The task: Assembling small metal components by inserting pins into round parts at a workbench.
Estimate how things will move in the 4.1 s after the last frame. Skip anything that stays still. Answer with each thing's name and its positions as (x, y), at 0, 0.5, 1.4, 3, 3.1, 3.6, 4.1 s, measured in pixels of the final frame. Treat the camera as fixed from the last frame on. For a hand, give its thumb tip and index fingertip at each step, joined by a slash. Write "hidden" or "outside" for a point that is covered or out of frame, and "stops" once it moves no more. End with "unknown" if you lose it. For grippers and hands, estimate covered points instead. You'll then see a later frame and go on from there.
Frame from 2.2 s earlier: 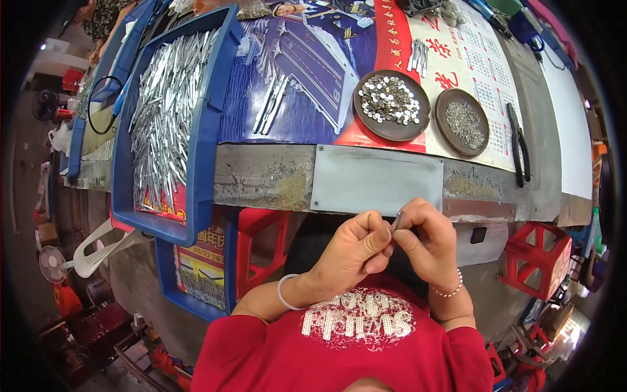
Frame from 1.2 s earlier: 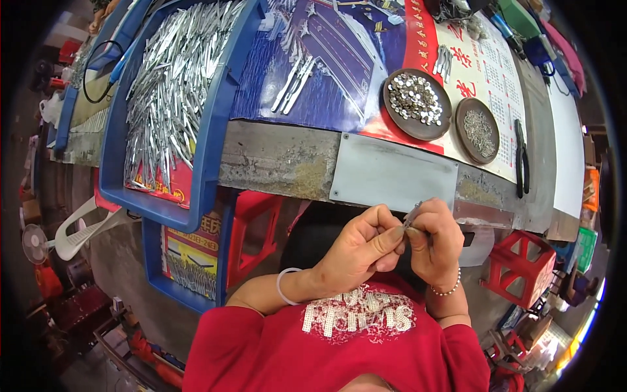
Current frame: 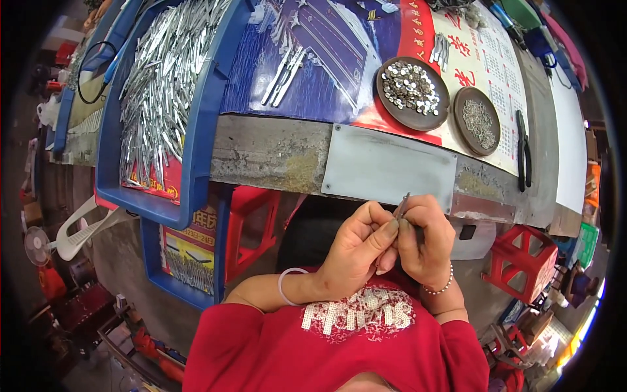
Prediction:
slim silver metal clip: (402, 208) (407, 220) (406, 228) (377, 208) (383, 211) (403, 221) (414, 235)
left hand: (391, 222)/(390, 227) (392, 231)/(388, 238) (396, 238)/(389, 245) (368, 224)/(373, 215) (373, 226)/(377, 217) (392, 234)/(400, 217) (399, 253)/(411, 243)
right hand: (399, 219)/(406, 218) (398, 228)/(409, 226) (404, 237)/(404, 229) (408, 206)/(418, 199) (393, 237)/(401, 230) (400, 240)/(411, 237) (407, 246)/(417, 234)

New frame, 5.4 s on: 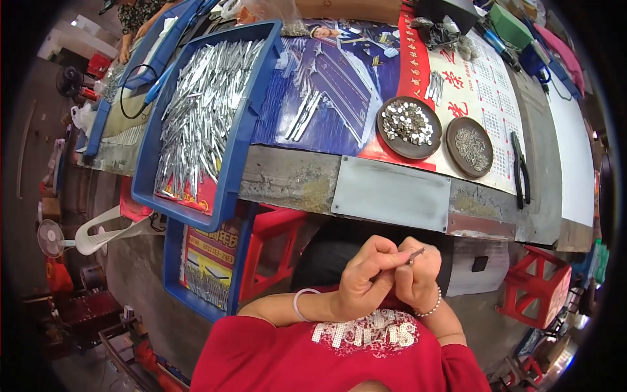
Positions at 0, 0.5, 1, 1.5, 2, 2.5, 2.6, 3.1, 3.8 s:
slim silver metal clip: (414, 256) (400, 249) (394, 241) (406, 252) (400, 249) (403, 261) (405, 249) (401, 251) (403, 264)
left hand: (395, 267)/(407, 254) (387, 265)/(386, 255) (386, 257)/(387, 247) (393, 269)/(396, 264) (388, 263)/(388, 255) (387, 266)/(389, 257) (387, 261)/(390, 252) (384, 265)/(387, 255) (384, 272)/(388, 263)
right hand: (394, 258)/(404, 260) (410, 231)/(451, 201) (392, 239)/(396, 250) (418, 231)/(443, 207) (423, 226)/(422, 225) (405, 234)/(439, 206) (390, 253)/(428, 215) (399, 249)/(395, 262) (425, 244)/(449, 202)

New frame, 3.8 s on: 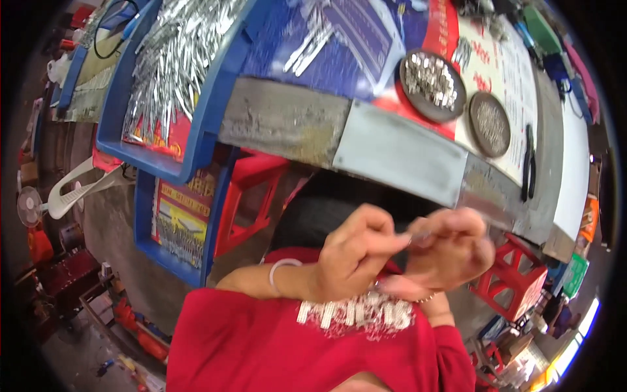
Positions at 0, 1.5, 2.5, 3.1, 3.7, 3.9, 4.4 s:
slim silver metal clip: (418, 237) (342, 41) hidden (318, 51) stops
left hand: (394, 243)/(405, 235) (336, 50)/(334, 41) (297, 117)/(305, 109) (128, 160)/(125, 154) (148, 119)/(148, 117) (151, 113)/(151, 109) (156, 107)/(152, 111)
right hand: (450, 219)/(474, 175) (371, 224)/(372, 217) (312, 225)/(321, 213) (333, 234)/(340, 224) (326, 229)/(330, 221) stops

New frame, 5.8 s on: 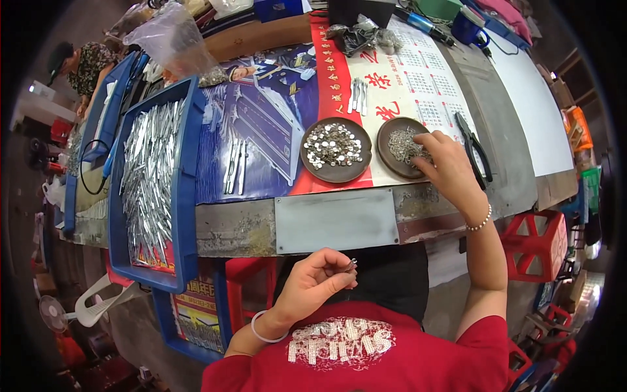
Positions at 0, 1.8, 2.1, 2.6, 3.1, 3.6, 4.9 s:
slim silver metal clip: (353, 264) (324, 267) (332, 267) (350, 274) (339, 271) (340, 274) (319, 280)
left hand: (347, 278)/(348, 267) (319, 262)/(325, 264) (325, 261)/(329, 266) (340, 278)/(341, 284) (329, 276)/(331, 282) (333, 280)/(335, 286) (316, 283)/(328, 275)
right hand: (422, 157)/(424, 146) (334, 255)/(342, 260) (336, 248)/(346, 252) (347, 271)/(360, 268) (341, 268)/(352, 268) (340, 272)/(353, 268) (319, 279)/(316, 274)

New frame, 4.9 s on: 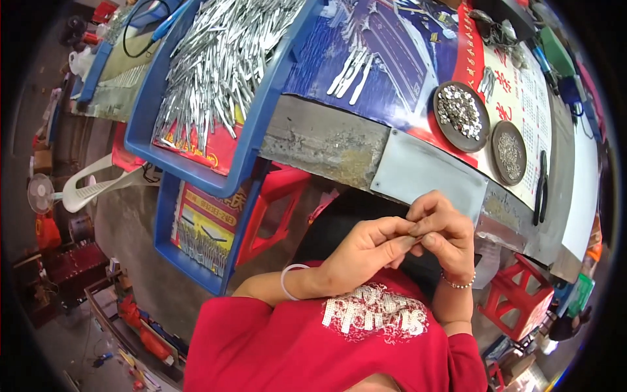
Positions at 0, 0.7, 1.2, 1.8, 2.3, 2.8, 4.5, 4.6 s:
slim silver metal clip: (415, 238) (326, 212) (309, 206) (305, 212) (303, 229) (306, 228) (408, 267) (407, 266)
left hand: (410, 240)/(422, 237) (322, 216)/(333, 210) (303, 212)/(314, 205) (299, 216)/(312, 210) (300, 234)/(309, 228) (300, 233)/(310, 226) (398, 269)/(401, 264) (397, 269)/(402, 264)
right hand: (426, 239)/(415, 231) outside unknown

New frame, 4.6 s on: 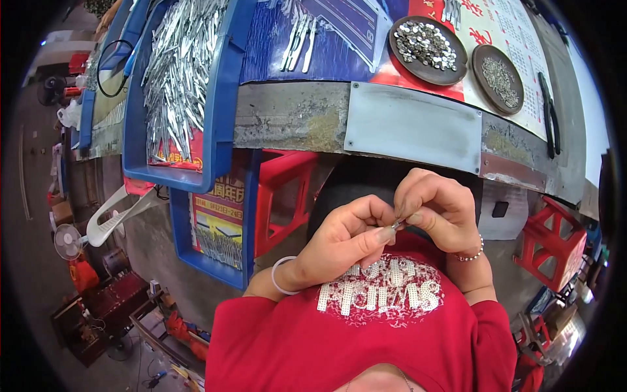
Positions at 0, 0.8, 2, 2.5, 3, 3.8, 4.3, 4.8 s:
slim silver metal clip: (397, 224) (394, 216) (435, 214) (413, 206) (423, 194) (403, 202) (423, 203) (434, 175)
left hand: (388, 229)/(393, 223) (382, 224)/(386, 219) (391, 224)/(398, 216) (394, 221)/(401, 213) (396, 210)/(403, 201) (400, 214)/(405, 208) (412, 215)/(417, 209) (424, 195)/(431, 179)
right hand: (406, 218)/(409, 211) (412, 203)/(407, 200) unknown

